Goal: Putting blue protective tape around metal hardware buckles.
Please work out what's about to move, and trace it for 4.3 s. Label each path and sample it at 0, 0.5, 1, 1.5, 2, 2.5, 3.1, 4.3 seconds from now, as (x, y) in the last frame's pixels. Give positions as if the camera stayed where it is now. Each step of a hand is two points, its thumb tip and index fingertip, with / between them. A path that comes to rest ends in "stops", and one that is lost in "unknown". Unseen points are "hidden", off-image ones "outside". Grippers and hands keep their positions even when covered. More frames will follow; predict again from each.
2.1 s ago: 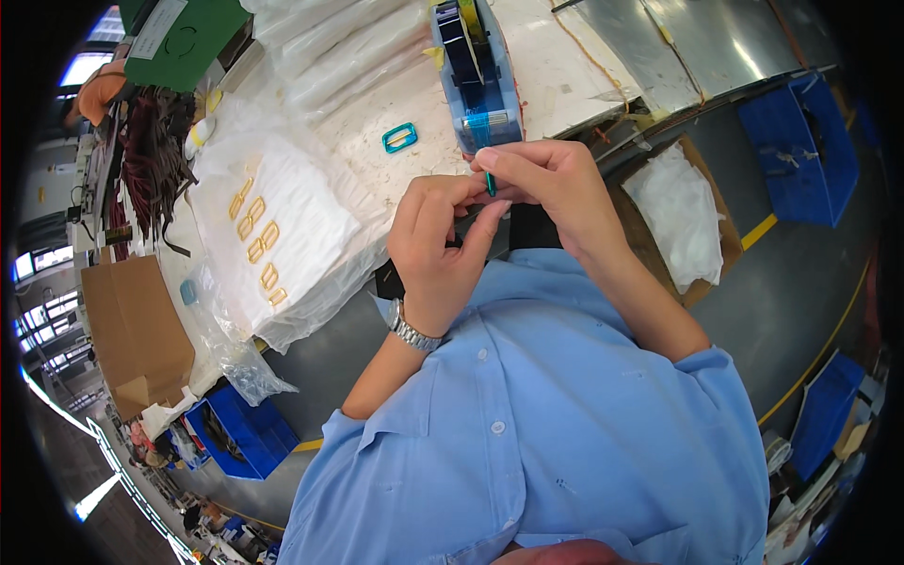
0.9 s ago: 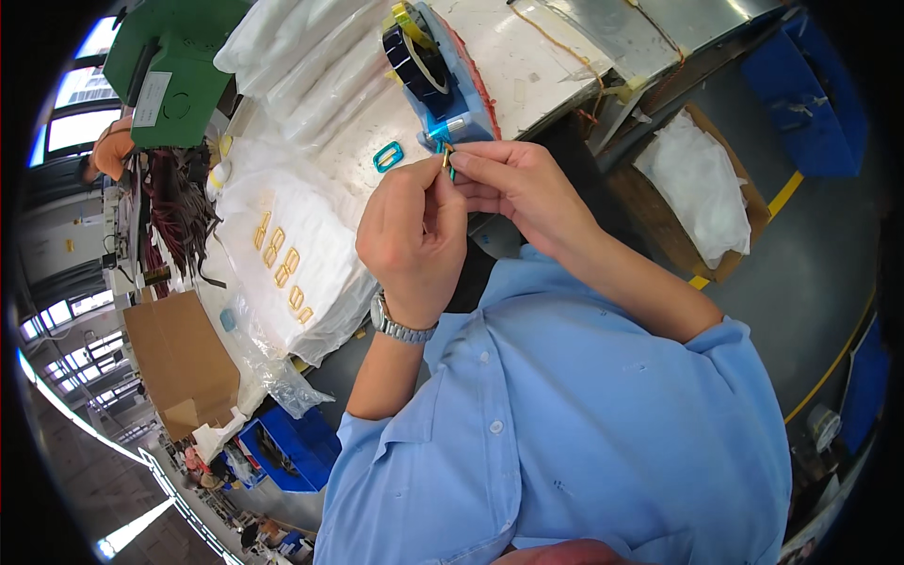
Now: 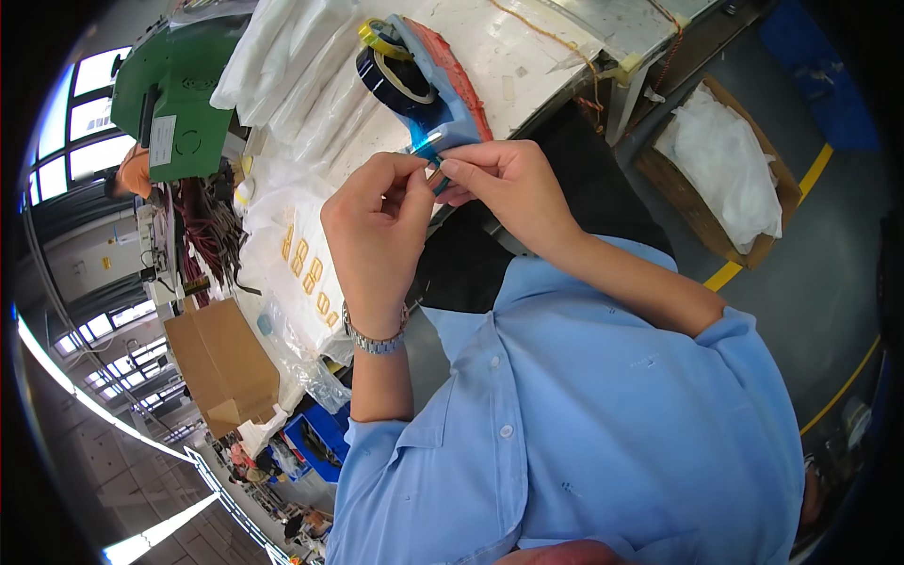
gold metal buckle: (438, 178) (476, 229) (473, 258) (464, 245) (394, 189) (388, 166) stops
gold metal buckle: (316, 270) (316, 270) (316, 270) (316, 270) (316, 270) (316, 270) (316, 270) (310, 238)
blue protective tape strip: (427, 151) (422, 139) (422, 139) (422, 139) (422, 139) (422, 139) (462, 163) (464, 175)
left hand: (419, 176)/(419, 175) (454, 229)/(459, 226) (451, 251)/(456, 248) (448, 251)/(444, 235) (404, 203)/(386, 180) (377, 188)/(358, 169) (398, 230)/(394, 218) (304, 246)/(310, 238)
right hand: (449, 163)/(433, 170) (491, 241)/(477, 216) (495, 275)/(462, 238) (458, 221)/(461, 238) (446, 211)/(441, 215) (459, 109)/(470, 108) (484, 179)/(485, 189) (485, 203)/(483, 201)

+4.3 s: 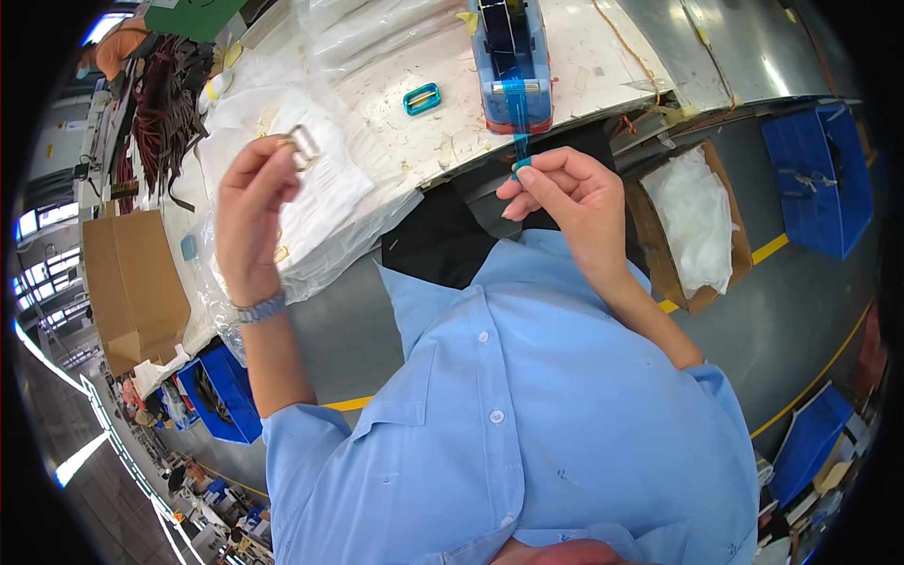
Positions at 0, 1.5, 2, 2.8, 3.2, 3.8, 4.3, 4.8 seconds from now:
gold metal buckle: (301, 147) (516, 146) (520, 147) (519, 138) (515, 129) (525, 123) (514, 148) (504, 135)
blue protective tape strip: (520, 138) (510, 116) (513, 111) (514, 102) (512, 97) (513, 97) (511, 115) (507, 105)
left hand: (287, 156)/(295, 150) (512, 141)/(509, 147) (504, 146)/(519, 146) (500, 143)/(521, 144) (500, 138)/(515, 142) (513, 147)/(513, 130) (510, 178)/(508, 167) (509, 154)/(508, 160)
right hand: (527, 173)/(521, 171) (519, 170)/(514, 158) (536, 165)/(513, 168) (525, 161)/(530, 126) (521, 152)/(514, 116) (535, 141)/(517, 125) (523, 158)/(510, 164) (513, 137)/(504, 134)

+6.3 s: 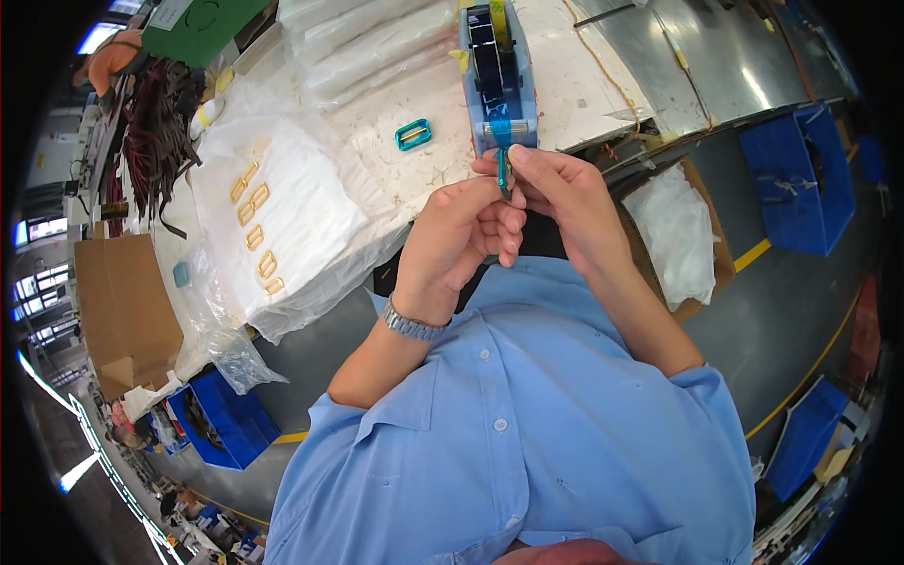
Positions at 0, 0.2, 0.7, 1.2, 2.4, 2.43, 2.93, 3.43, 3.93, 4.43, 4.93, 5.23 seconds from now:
gold metal buckle: (503, 172) (500, 172) (499, 156) (483, 212) (409, 129) stops
gold metal buckle: (260, 195) (260, 195) (260, 195) (260, 195) (260, 195) (260, 195) (260, 195) (260, 195) (260, 197) (263, 167) (498, 184) (496, 185)
blue protective tape strip: (501, 137) (500, 135) (501, 137) (497, 126) (497, 126) (497, 126) (502, 109) (520, 164) (521, 165) (507, 169) (500, 147) (500, 145)
left hand: (497, 178)/(515, 202) (492, 174)/(508, 195) (486, 162)/(492, 185) (476, 220)/(488, 246) (385, 130)/(384, 132) (385, 130)/(384, 131) (407, 134)/(403, 118) (306, 201)/(307, 195) (255, 213)/(251, 207) (256, 171)/(263, 169) (487, 175)/(491, 178) (491, 174)/(489, 178)
right hand: (519, 151)/(489, 165) (510, 160)/(485, 165) (496, 164)/(486, 169) (497, 239)/(483, 189) (526, 189)/(512, 183) (545, 174)/(531, 167) (512, 106)/(503, 111) (527, 196)/(519, 198) (532, 198)/(519, 194) (516, 200)/(505, 203) stops

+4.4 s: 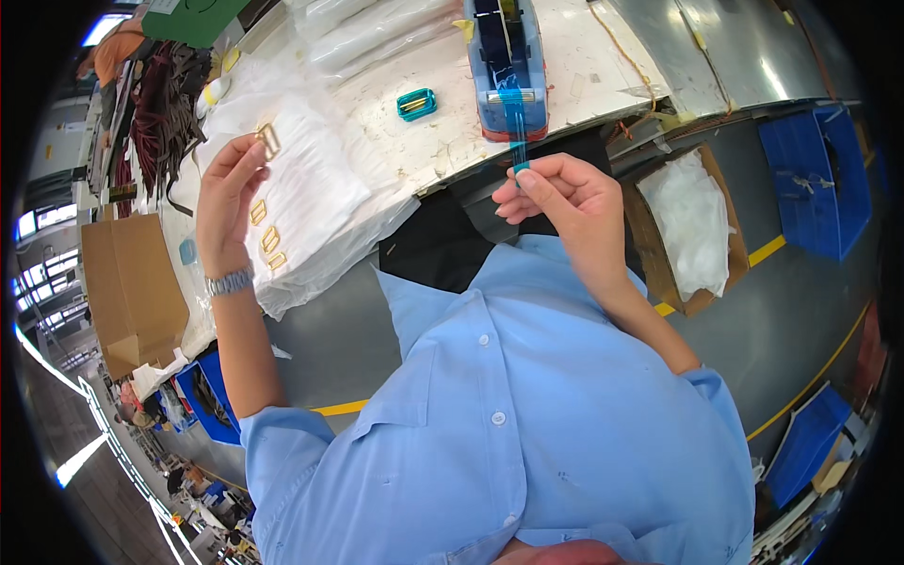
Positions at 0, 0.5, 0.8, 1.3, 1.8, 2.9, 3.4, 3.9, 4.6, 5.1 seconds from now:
gold metal buckle: (267, 141) (507, 157) (506, 158) (513, 154) (517, 149) (511, 144) (509, 145) (508, 153) (516, 138) (523, 168)
blue protective tape strip: (517, 141) (512, 119) (513, 116) (513, 113) (513, 112) (512, 107) (515, 110) (512, 111) (513, 106) (515, 127)
left hand: (260, 145)/(267, 143) (495, 146)/(499, 150) (499, 146)/(498, 150) (509, 142)/(507, 149) (519, 144)/(512, 146) (499, 145)/(522, 156) (496, 151)/(516, 162) (497, 162)/(511, 169) (508, 163)/(515, 178) (514, 193)/(517, 184)
right hand: (525, 175)/(514, 178) (524, 179)/(509, 178) (530, 177)/(512, 174) (514, 182)/(512, 171) (523, 167)/(512, 161) (525, 175)/(526, 151) (509, 176)/(507, 134) (509, 181)/(506, 130) (515, 158)/(505, 125) (526, 183)/(515, 160)

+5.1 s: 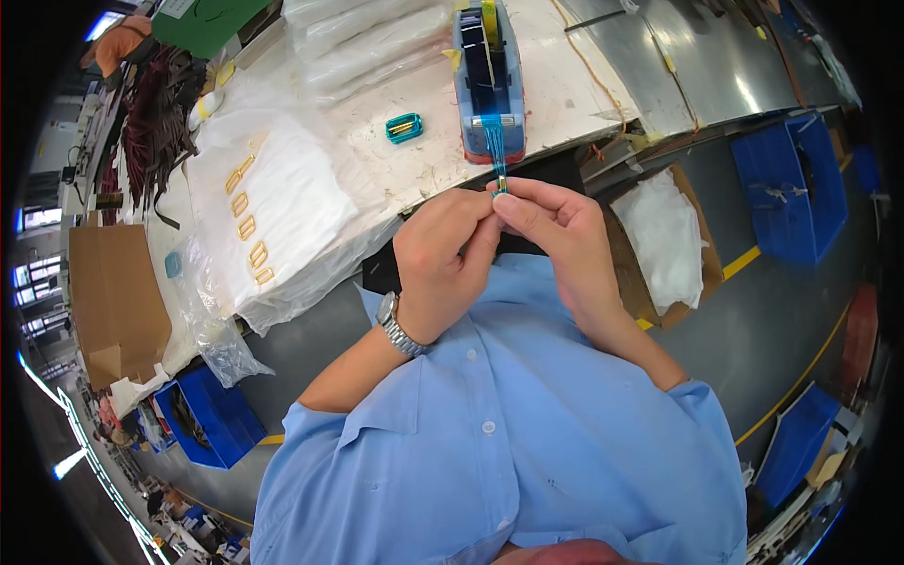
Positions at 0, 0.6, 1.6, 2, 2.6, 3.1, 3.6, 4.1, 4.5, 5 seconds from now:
gold metal buckle: (501, 188) (492, 176) (486, 158) (478, 183) (467, 217) (401, 129) stops
blue protective tape strip: (496, 150) (496, 139) (492, 132) (493, 121) (493, 121) (493, 121) (493, 121) (476, 114) (504, 169) (500, 187)
left hand: (493, 211)/(496, 202) (491, 168)/(489, 184) (481, 188)/(478, 170) (500, 203)/(497, 195) (464, 223)/(460, 203) (409, 148)/(398, 121) (409, 139)/(402, 115) (405, 139)/(391, 100) (364, 166)/(350, 139) (329, 204)/(323, 185)
right hand: (505, 201)/(495, 181) (498, 195)/(486, 176) (483, 170)/(484, 166) (499, 182)/(494, 196) (472, 200)/(444, 197) (482, 201)/(454, 185) (546, 86)/(532, 84) (488, 101)/(494, 115) (512, 197)/(507, 208) (506, 235)/(505, 243)

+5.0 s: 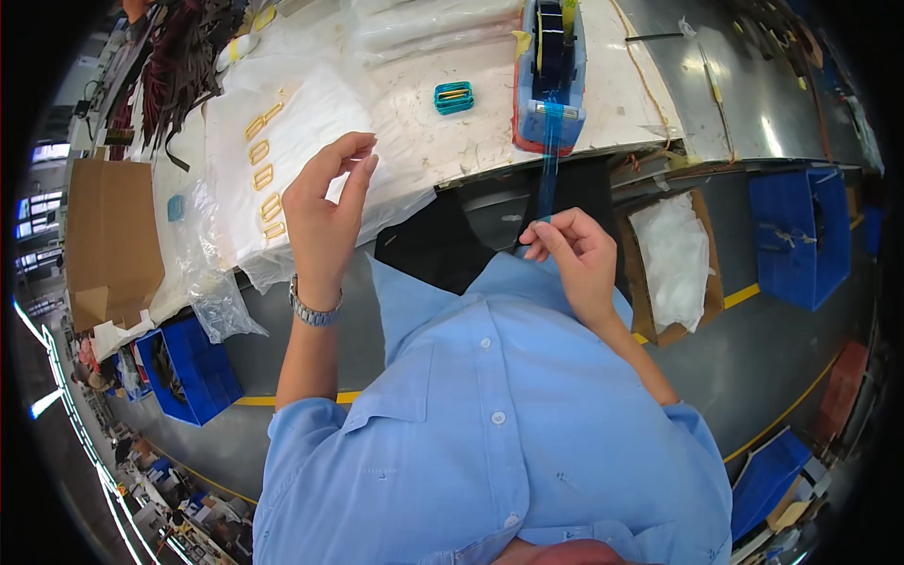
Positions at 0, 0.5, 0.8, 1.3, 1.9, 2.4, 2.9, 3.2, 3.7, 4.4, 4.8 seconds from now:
gold metal buckle: (271, 208) (277, 201) (277, 194) (450, 191) (543, 210) (549, 203) stops
blue protective tape strip: (548, 177) (558, 178) (557, 183) (550, 179) (545, 162) (551, 159) (552, 150) stops
left hand: (368, 158)/(366, 137) (276, 206)/(273, 202) (278, 196)/(277, 191) (409, 175)/(430, 165) (527, 197)/(538, 195) (536, 191)/(541, 189) (542, 190)/(545, 177) (537, 191)/(544, 177) (538, 193)/(543, 178) (533, 190)/(549, 186) (537, 194)/(549, 196)
right hand: (543, 226)/(539, 234) (555, 229)/(548, 234) (554, 234)/(544, 230) (545, 235)/(539, 239) (543, 239)/(536, 237) (537, 230)/(535, 227) (538, 222)/(535, 222) (540, 223)/(535, 220) (539, 224)/(525, 215) (553, 222)/(526, 226) (558, 221)/(529, 232)

